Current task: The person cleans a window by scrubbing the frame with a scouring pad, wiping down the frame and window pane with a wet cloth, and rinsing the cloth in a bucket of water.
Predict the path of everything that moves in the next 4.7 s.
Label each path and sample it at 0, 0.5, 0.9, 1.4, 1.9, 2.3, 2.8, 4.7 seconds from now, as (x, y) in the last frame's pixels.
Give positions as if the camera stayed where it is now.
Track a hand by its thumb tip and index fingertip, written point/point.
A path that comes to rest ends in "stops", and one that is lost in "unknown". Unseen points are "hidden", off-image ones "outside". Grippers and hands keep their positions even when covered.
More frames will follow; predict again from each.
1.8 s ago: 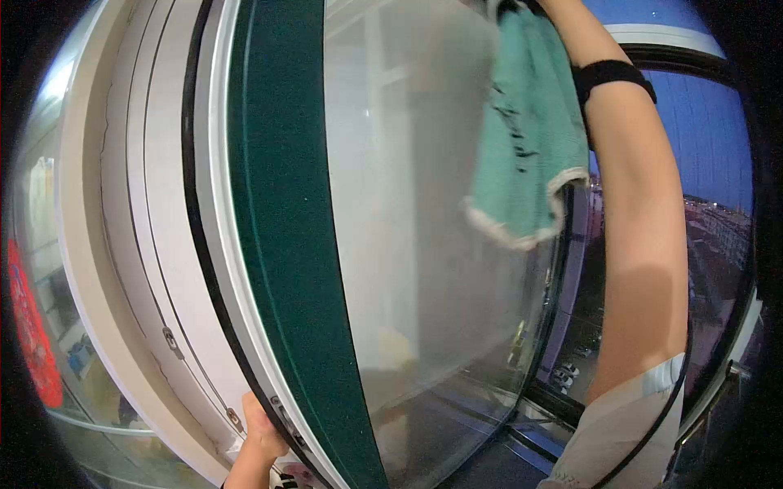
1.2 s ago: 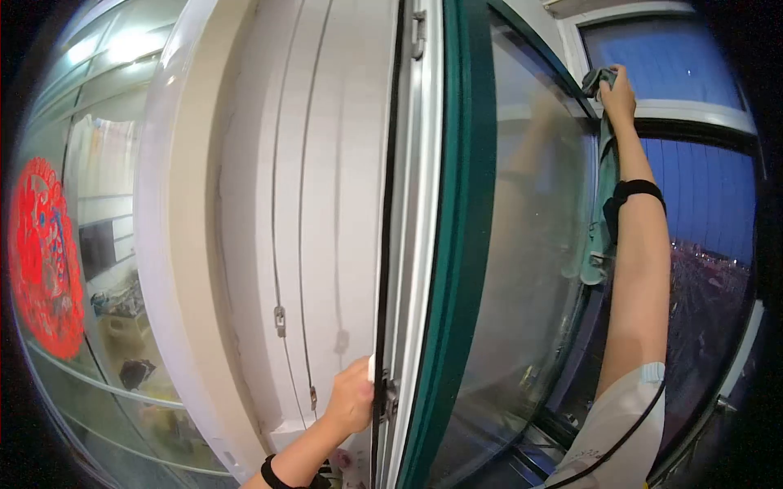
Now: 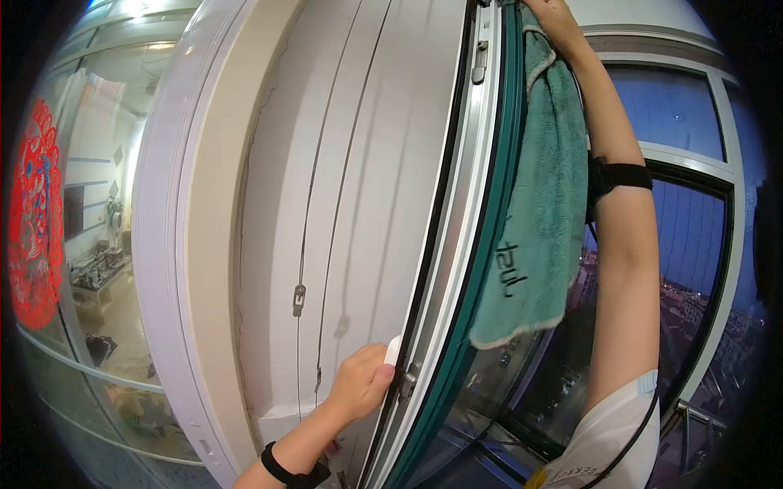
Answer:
green cloth: (538, 196) (559, 182) (522, 208) (546, 211) (557, 230) (558, 232) (576, 226) (565, 250)
green-framed window sash: (477, 263) (491, 257) (477, 251) (488, 258) (472, 267) (449, 251) (511, 238) (433, 243)
left hand: (392, 362)/(386, 366) (387, 356)/(384, 361) (386, 356)/(384, 360) (385, 355)/(389, 362) (371, 362)/(375, 361) (316, 368)/(328, 353) (414, 329)/(418, 344) (324, 372)/(335, 364)
right hand: outside (514, 10)/(517, 20) outside/(495, 4) (530, 17)/(525, 31) (567, 70)/(561, 85) (578, 126)/(582, 131) (583, 136)/(586, 135) (591, 151)/(589, 149)

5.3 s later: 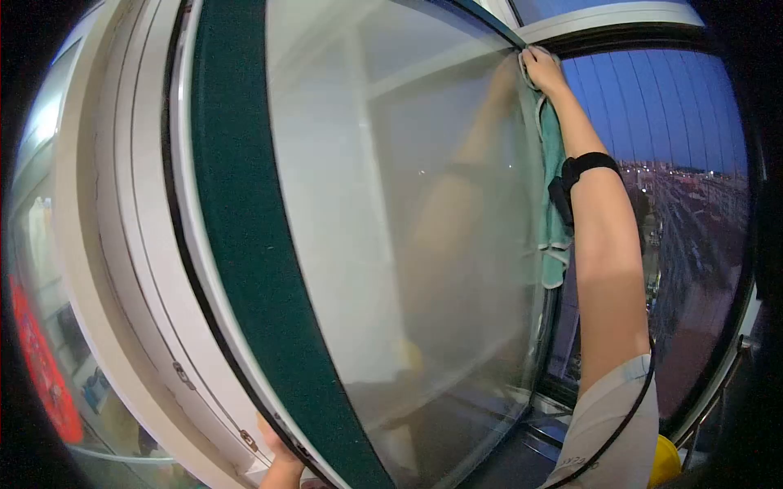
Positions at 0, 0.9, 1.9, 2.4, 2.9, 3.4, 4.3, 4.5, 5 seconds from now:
green cloth: (551, 165) (497, 127) (576, 260) (611, 450) outside outside outside outside outside
green-framed window sash: (391, 244) (451, 291) (430, 326) (410, 397) (392, 446) (394, 439) (416, 422) stops
yellow plastic bucket: (664, 462) (664, 462) (664, 462) (664, 462) (664, 462) (664, 462) (664, 462) (664, 462) outside
left hand: (262, 405)/(283, 395) (307, 425)/(352, 400) (279, 412)/(305, 416) unknown
right hand: (521, 43)/(522, 39) outside outside unknown

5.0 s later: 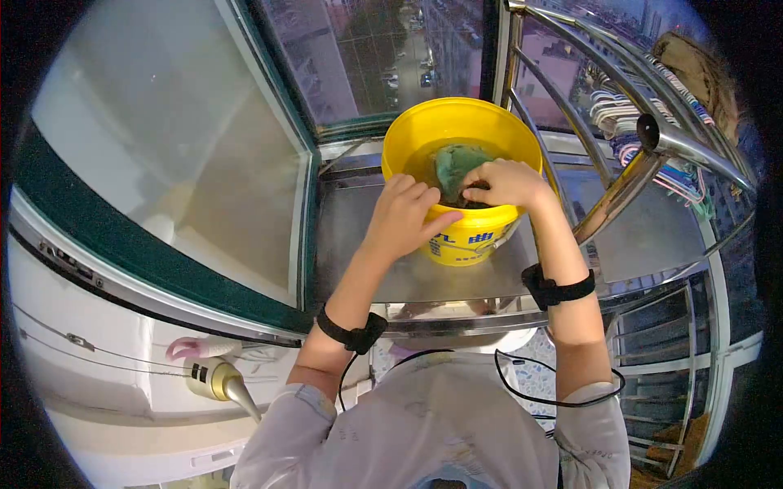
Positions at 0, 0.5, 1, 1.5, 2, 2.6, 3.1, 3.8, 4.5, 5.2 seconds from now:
green cloth: (458, 169) (443, 194) (435, 197) (450, 184) (438, 197) (436, 205) (444, 181) (444, 180) (443, 203) (445, 126)
yellow plastic bucket: (461, 183) (439, 198) stops
left hand: (456, 216)/(431, 202) (448, 232)/(415, 231) (434, 182)/(422, 178) (428, 182)/(420, 177) (422, 179)/(416, 175) (421, 178)/(416, 175) (434, 180)/(420, 171) (428, 176)/(421, 170) (431, 187)/(422, 170) (428, 160)/(410, 144)
right hand: (469, 192)/(471, 183) (462, 186)/(453, 169) (471, 236)/(450, 214) (457, 138)/(459, 129) (470, 226)/(461, 223) (472, 237)/(457, 231) (446, 147)/(453, 137) (456, 162)/(453, 146) (465, 219)/(463, 202) (453, 67)/(449, 50)

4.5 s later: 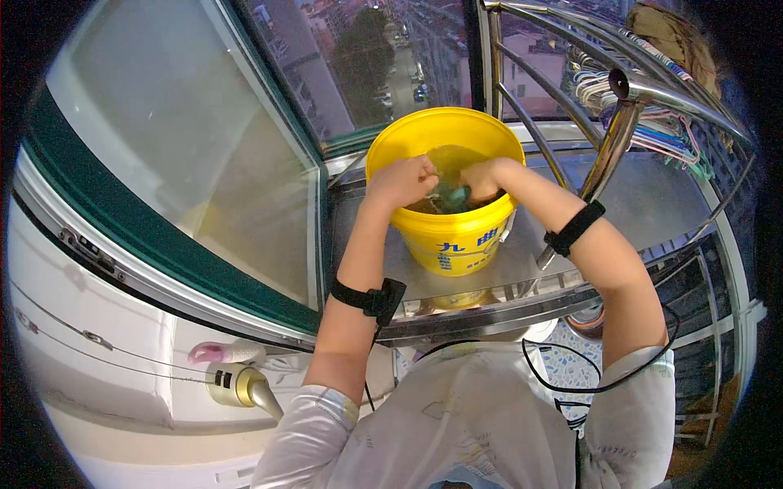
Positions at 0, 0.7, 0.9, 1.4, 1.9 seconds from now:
green cloth: (450, 196) (443, 117) (452, 161) (449, 174) (447, 186)
left hand: (438, 179)/(427, 166) (432, 154)/(413, 143) (426, 175)/(420, 168) (428, 170)/(424, 160) (431, 167)/(425, 156)
right hand: (473, 207)/(469, 193) (443, 63)/(438, 49) (457, 132)/(447, 122) (477, 222)/(479, 216) (457, 161)/(448, 152)

